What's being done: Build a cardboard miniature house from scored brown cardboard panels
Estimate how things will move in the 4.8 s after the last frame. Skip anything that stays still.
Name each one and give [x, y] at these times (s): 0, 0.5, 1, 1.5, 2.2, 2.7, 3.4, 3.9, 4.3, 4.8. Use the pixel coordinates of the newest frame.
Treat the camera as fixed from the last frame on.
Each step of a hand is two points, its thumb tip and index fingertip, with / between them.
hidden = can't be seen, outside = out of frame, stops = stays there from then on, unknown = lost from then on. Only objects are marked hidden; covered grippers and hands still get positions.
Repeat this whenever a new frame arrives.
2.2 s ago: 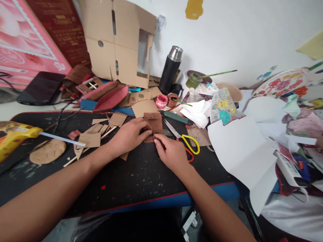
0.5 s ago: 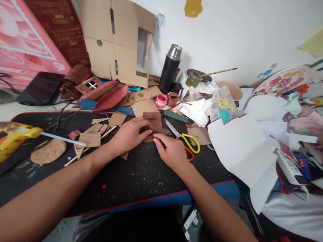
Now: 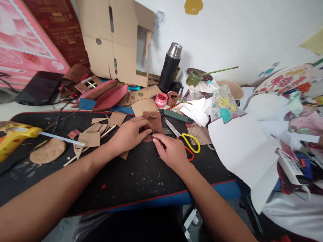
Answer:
right hand: [155, 140]/[151, 135] [155, 139]/[152, 135] [156, 139]/[153, 135] [155, 139]/[151, 135] [155, 139]/[152, 134] [158, 137]/[155, 134] [162, 132]/[159, 134] [161, 120]/[159, 123] [157, 119]/[155, 121] [160, 120]/[158, 123]

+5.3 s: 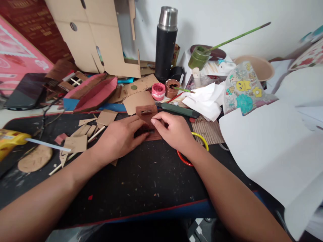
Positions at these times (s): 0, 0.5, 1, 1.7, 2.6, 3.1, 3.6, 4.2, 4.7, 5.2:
left hand: [146, 133]/[149, 128] [146, 132]/[150, 127] [145, 134]/[149, 126] [146, 132]/[146, 128] [145, 132]/[143, 130] stops
right hand: [153, 120]/[152, 123] [153, 121]/[152, 124] [152, 122]/[151, 124] [152, 124]/[150, 124] [151, 127]/[150, 129] stops

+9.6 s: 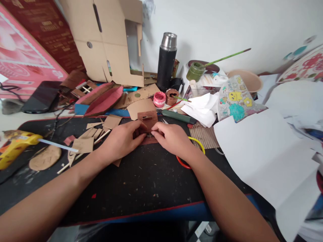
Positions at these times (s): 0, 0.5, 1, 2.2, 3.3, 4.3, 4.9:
right hand: [154, 133]/[153, 134] [154, 133]/[152, 133] [154, 133]/[152, 134] [155, 131]/[152, 133] [159, 125]/[160, 126] [158, 127]/[160, 128] [154, 126]/[158, 128]

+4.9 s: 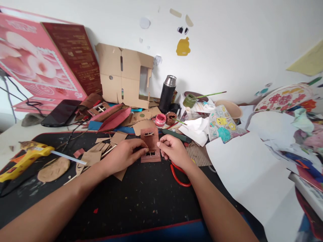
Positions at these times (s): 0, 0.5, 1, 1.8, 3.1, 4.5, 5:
brown cardboard wall panel with windows: [150, 145] [153, 140] [155, 133] [146, 134] [145, 139] stops
left hand: [148, 149]/[147, 153] [148, 146]/[149, 145] [145, 136]/[143, 132] [137, 130]/[137, 131] [137, 129]/[138, 131] [139, 137]/[135, 125] [137, 137]/[135, 125]
right hand: [156, 143]/[160, 145] [159, 139]/[162, 142] [163, 135]/[166, 138] [156, 141]/[156, 146] [165, 132]/[164, 145] [152, 144]/[153, 153] [151, 145]/[155, 157]

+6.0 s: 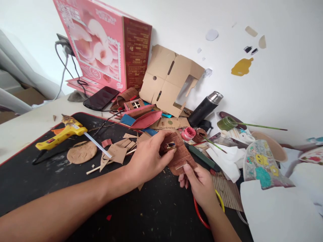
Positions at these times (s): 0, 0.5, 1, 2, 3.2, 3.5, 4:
brown cardboard wall panel with windows: [177, 153] [177, 154] [177, 153] [176, 151] [178, 140] [178, 141] [173, 148]
left hand: [171, 149]/[173, 136] [171, 148]/[172, 137] [170, 148]/[172, 136] [175, 151]/[172, 134] [168, 132]/[161, 133] [170, 134]/[162, 134] [169, 138]/[164, 137]
right hand: [184, 163]/[180, 176] [184, 163]/[180, 177] [183, 163]/[180, 177] [185, 162]/[179, 169] [206, 155]/[202, 158] [203, 156]/[198, 161] [207, 157]/[202, 167]

